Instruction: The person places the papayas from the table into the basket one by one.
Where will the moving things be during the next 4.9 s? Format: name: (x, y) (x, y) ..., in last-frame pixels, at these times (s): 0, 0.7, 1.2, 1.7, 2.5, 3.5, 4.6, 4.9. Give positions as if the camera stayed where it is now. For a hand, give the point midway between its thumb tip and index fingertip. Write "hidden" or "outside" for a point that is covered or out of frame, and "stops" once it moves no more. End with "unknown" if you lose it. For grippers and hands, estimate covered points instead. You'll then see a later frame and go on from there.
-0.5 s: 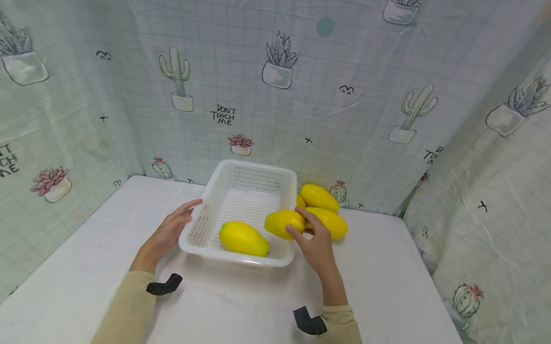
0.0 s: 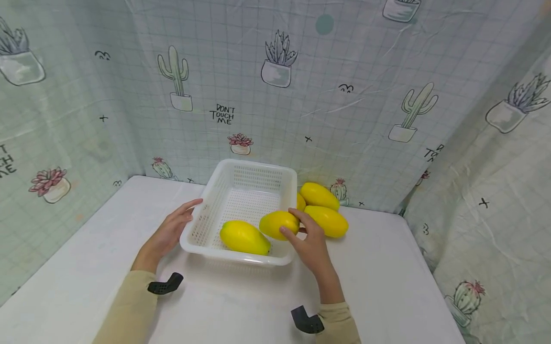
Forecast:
small yellow papaya: (279, 226) (274, 228) (272, 228) (272, 227) (235, 193) stops
right hand: (282, 219) (276, 224) (272, 228) (273, 226) (277, 224) (292, 218) (305, 221) (309, 218)

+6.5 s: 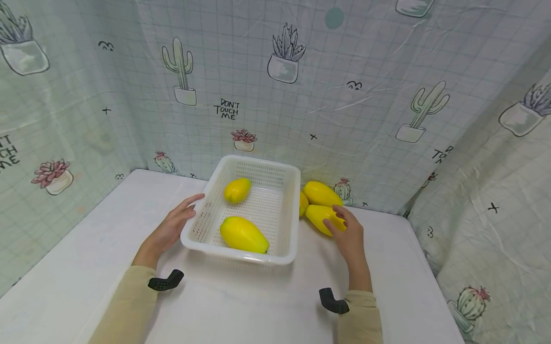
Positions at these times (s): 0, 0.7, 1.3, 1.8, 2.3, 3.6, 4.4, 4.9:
right hand: (327, 213) (328, 215) (335, 216) (337, 218) (336, 219) (334, 222) (327, 225) (325, 227)

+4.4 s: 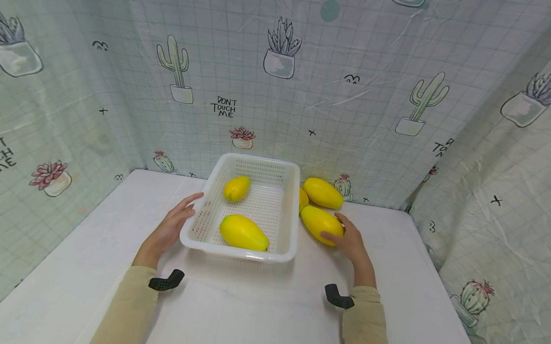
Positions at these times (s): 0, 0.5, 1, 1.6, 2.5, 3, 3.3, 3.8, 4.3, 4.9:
large yellow papaya: (322, 226) (321, 226) (321, 226) (321, 225) (323, 220) (325, 217) (325, 215) (326, 213) (324, 210) (319, 210)
right hand: (327, 222) (325, 224) (326, 224) (326, 222) (328, 217) (329, 215) (329, 213) (331, 211) (329, 209) (325, 209)

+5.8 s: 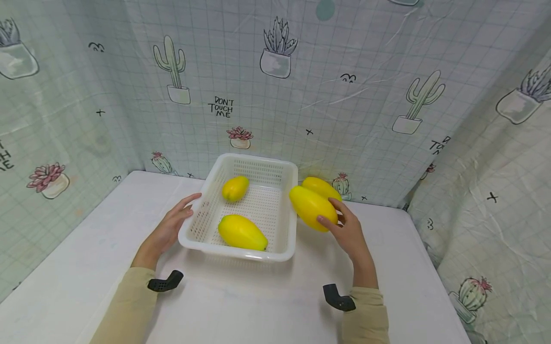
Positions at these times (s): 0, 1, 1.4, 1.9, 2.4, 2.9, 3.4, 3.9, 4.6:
large yellow papaya: (313, 208) (311, 207) (309, 205) (305, 203) (300, 203) (299, 203) (296, 203) (292, 204) (288, 207)
right hand: (322, 208) (321, 207) (321, 207) (318, 208) (314, 209) (310, 210) (308, 211) (305, 211) (301, 212)

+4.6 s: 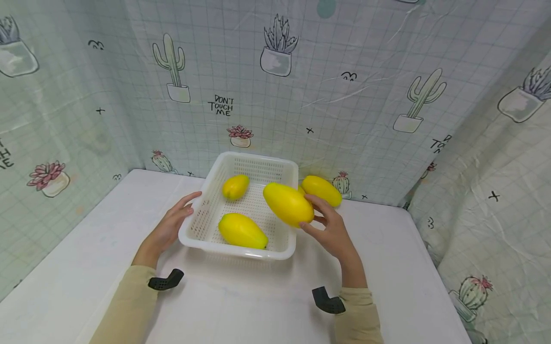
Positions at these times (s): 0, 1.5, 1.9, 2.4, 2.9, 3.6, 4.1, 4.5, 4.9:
large yellow papaya: (288, 205) hidden (276, 211) (274, 213) (271, 216) (268, 216) (268, 215) (263, 212) (263, 212)

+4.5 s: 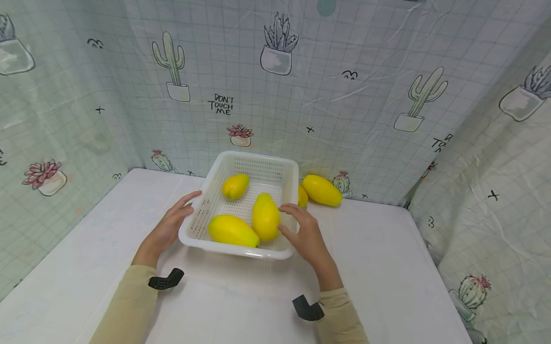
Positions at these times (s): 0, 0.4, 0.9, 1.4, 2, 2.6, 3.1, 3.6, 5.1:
right hand: (277, 219) (285, 213) (294, 209) (299, 209) (302, 208) (304, 209) (306, 211) (305, 210) (298, 200)

